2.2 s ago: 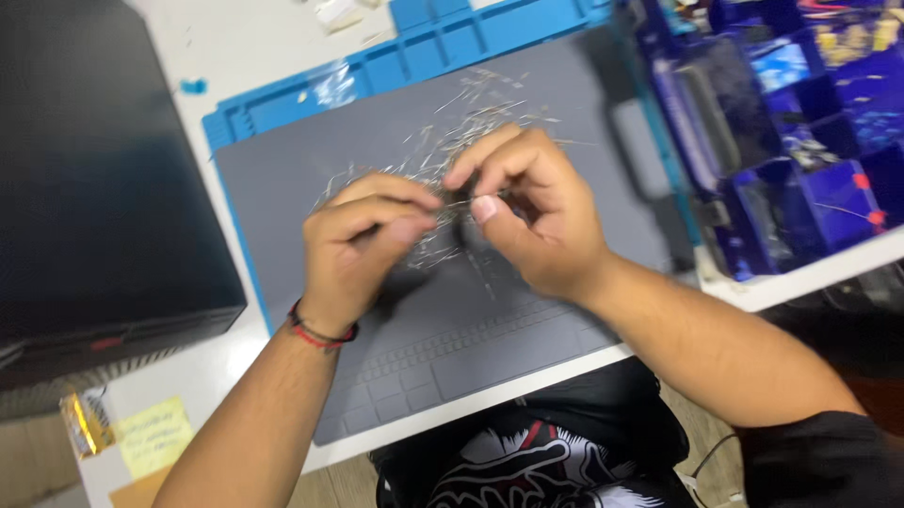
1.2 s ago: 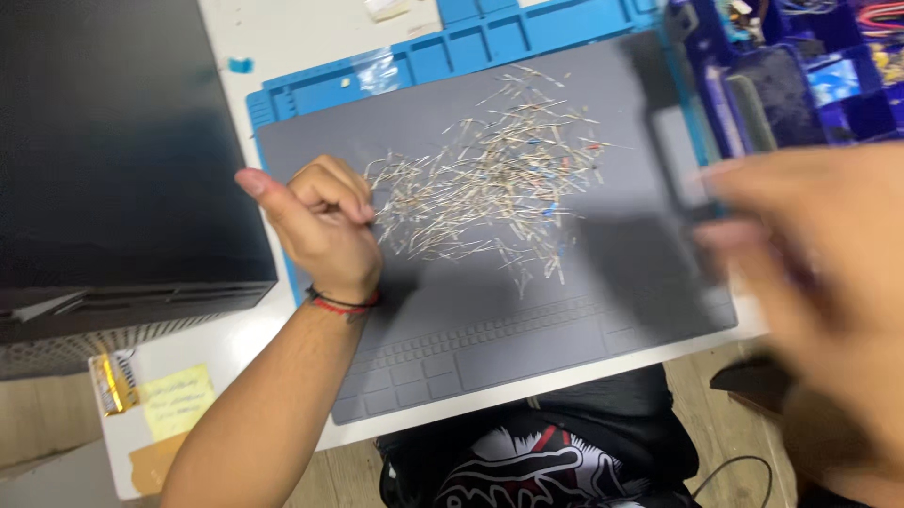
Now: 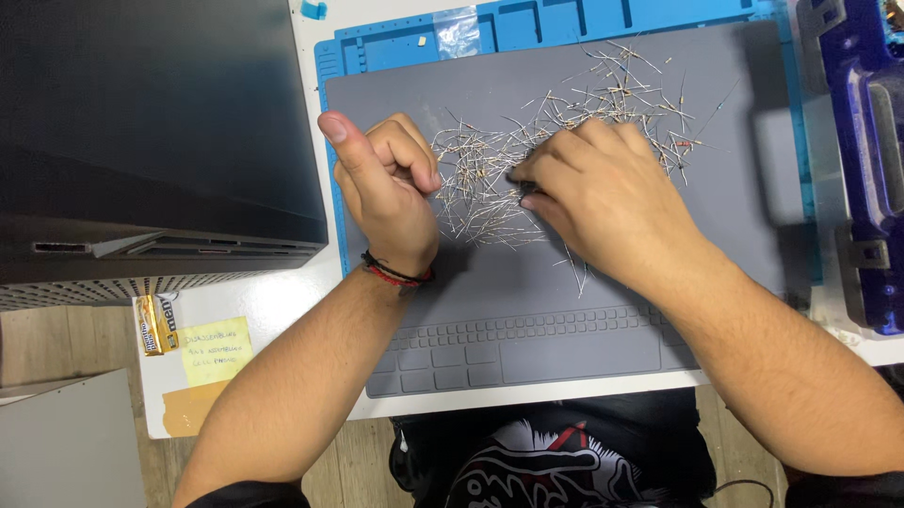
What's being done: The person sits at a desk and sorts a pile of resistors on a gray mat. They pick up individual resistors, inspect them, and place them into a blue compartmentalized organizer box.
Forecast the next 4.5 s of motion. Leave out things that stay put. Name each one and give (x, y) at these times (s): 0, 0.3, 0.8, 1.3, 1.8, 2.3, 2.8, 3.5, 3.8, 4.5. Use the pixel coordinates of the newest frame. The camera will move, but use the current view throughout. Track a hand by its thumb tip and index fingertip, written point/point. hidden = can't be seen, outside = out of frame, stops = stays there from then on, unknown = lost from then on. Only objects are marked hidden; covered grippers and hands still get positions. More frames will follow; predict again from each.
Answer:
small blue resistor: hidden hidden hidden (539, 160) (553, 152) (504, 122) (551, 158) (555, 157) (559, 143) (555, 154)
left hand: (327, 129)/(427, 192) (328, 128)/(426, 192) (332, 127)/(427, 191) (531, 166)/(527, 131) (549, 163)/(548, 157) (489, 128)/(493, 137) (540, 163)/(544, 167) (544, 164)/(546, 167) (545, 160)/(545, 144) (540, 154)/(547, 157)
right hand: (526, 199)/(516, 172) (517, 190)/(526, 191) (533, 194)/(533, 191) (561, 160)/(555, 158) (568, 149)/(570, 148) (534, 174)/(545, 141) (555, 149)/(564, 152) (558, 146)/(569, 154) (570, 129)/(583, 129) (541, 153)/(571, 156)

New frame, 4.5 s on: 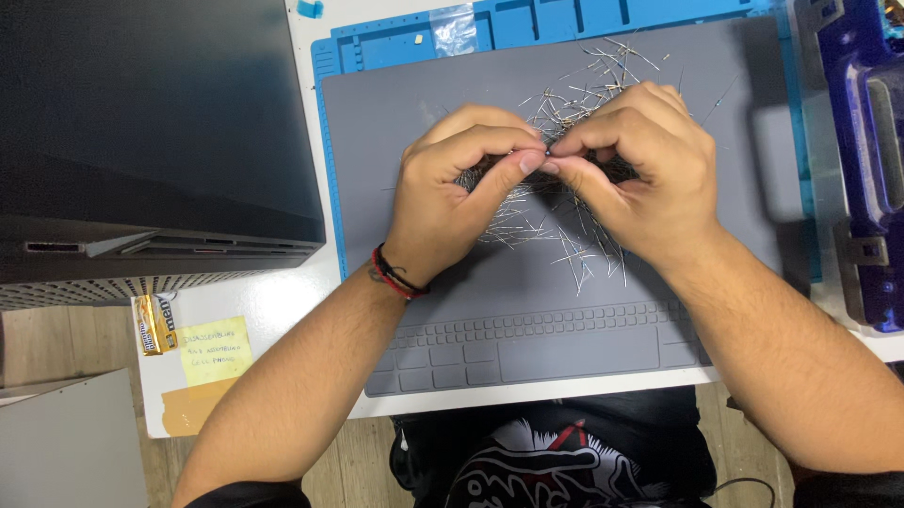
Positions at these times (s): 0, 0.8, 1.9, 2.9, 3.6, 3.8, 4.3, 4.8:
small blue resistor: (548, 152) (546, 147) (550, 167) (554, 166) (544, 184) (554, 171) hidden hidden
left hand: (532, 152)/(540, 155) (527, 150)/(532, 152) (526, 171)/(534, 168) (498, 151)/(498, 171) (536, 188)/(528, 198) (525, 171)/(511, 190) (515, 167)/(506, 182) (452, 140)/(447, 154)
right hand: (535, 151)/(565, 154) (550, 143)/(572, 151) (547, 180)/(560, 160) (558, 195)/(604, 172) (554, 182)/(573, 172) (570, 175)/(584, 169) outside outside

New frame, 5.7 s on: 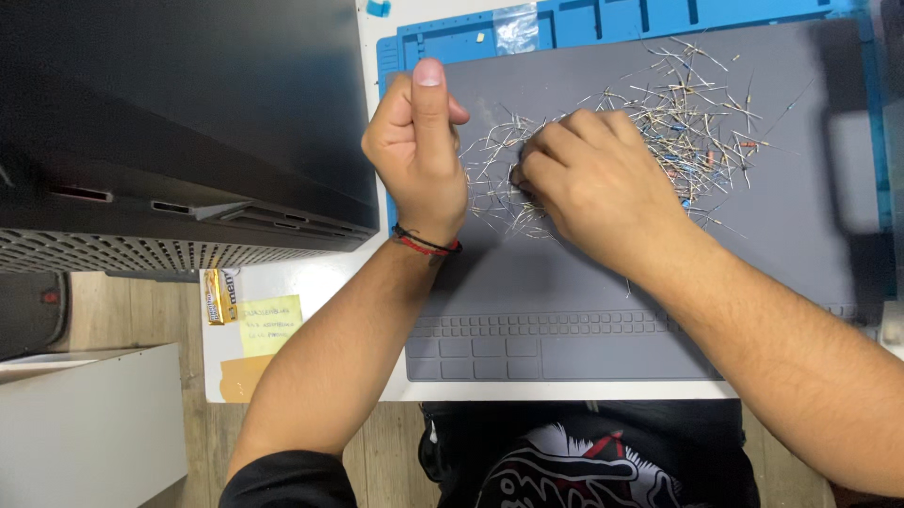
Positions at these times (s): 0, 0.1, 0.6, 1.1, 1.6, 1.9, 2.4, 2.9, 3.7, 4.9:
small blue resistor: hidden hidden hidden hidden hidden (541, 140) (580, 109) (564, 114) (575, 112) (573, 112)
left hand: (426, 73)/(457, 125) (430, 76)/(461, 126) (436, 78)/(465, 130) (440, 77)/(467, 130) (442, 75)/(468, 129) (481, 81)/(492, 122) (543, 106)/(530, 66) (514, 90)/(517, 84) (569, 116)/(567, 112) (557, 108)/(561, 118)
right hand: (528, 173)/(535, 173) (536, 172)/(536, 170) (536, 177)/(520, 174) (527, 177)/(524, 168) (536, 164)/(541, 160) (561, 149)/(560, 145) (594, 113)/(593, 113) (579, 124)/(577, 97) (577, 122)/(590, 95) (578, 116)/(591, 122)

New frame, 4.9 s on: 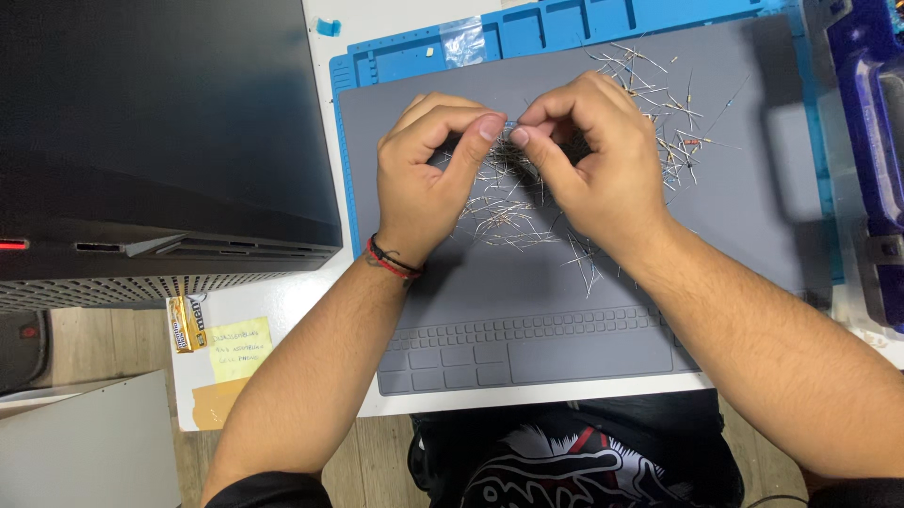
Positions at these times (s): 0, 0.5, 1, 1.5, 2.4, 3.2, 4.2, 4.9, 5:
left hand: (493, 122)/(499, 130) (485, 119)/(481, 148) (484, 118)/(478, 152) (492, 122)/(484, 157) (486, 127)/(488, 140) (456, 192)/(438, 197) (471, 154)/(460, 159) (504, 139)/(509, 141) (506, 138)/(509, 136)
right hand: (517, 127)/(530, 132) (526, 128)/(532, 134) (514, 146)/(530, 123) (520, 134)/(532, 145) (520, 127)/(524, 121) (533, 124)/(535, 104) (518, 138)/(517, 135) (517, 134)/(514, 131) (519, 131)/(516, 127)

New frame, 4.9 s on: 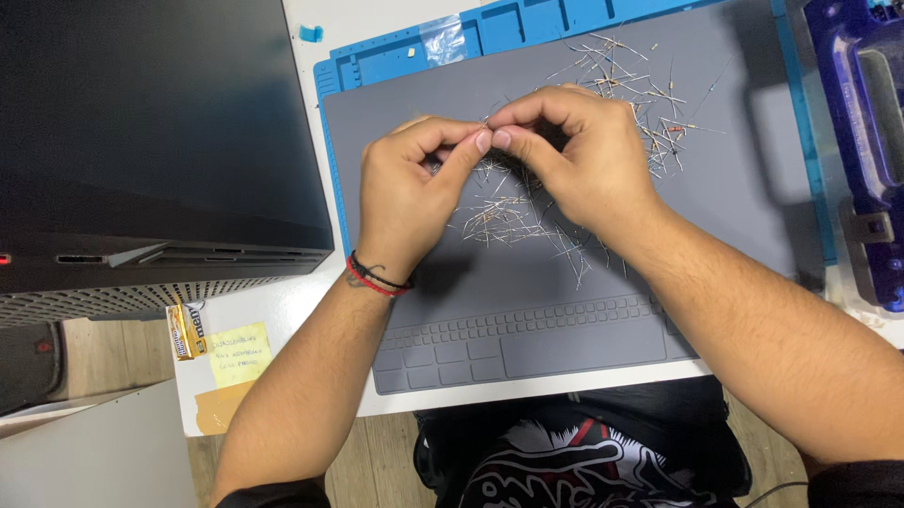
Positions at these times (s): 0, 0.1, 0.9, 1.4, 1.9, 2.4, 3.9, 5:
left hand: (485, 136)/(490, 138) (486, 134)/(490, 133) (455, 158)/(453, 163) (460, 130)/(487, 105) (459, 135)/(456, 134) (437, 124)/(440, 129) (483, 146)/(477, 151) (508, 145)/(498, 161)
right hand: (497, 130)/(494, 127) (500, 127)/(497, 124) (542, 79)/(539, 75) (530, 87)/(527, 84) (519, 102)/(517, 98) (522, 102)/(521, 77) (494, 135)/(494, 108) (512, 126)/(515, 118)

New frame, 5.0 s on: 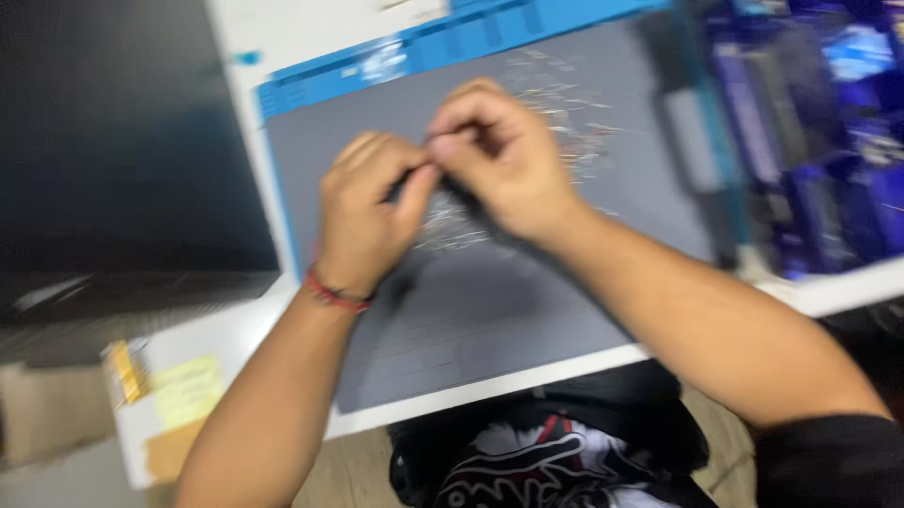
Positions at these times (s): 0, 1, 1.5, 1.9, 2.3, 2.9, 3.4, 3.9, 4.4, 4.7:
left hand: (435, 162)/(427, 177) (401, 156)/(382, 192) (352, 132)/(333, 194) (352, 132)/(323, 194) (386, 155)/(354, 191) (434, 179)/(433, 179) (440, 184)/(438, 184) (445, 176)/(443, 178) (440, 172)/(437, 181) (397, 153)/(392, 156)
right hand: (434, 143)/(437, 136) (741, 221)/(746, 150) (426, 246)/(406, 221) (442, 246)/(426, 206) (452, 200)/(458, 198) (461, 181)/(462, 177) (451, 171)/(457, 173) (455, 165)/(460, 170) (472, 167)/(469, 170) (728, 176)/(726, 178)

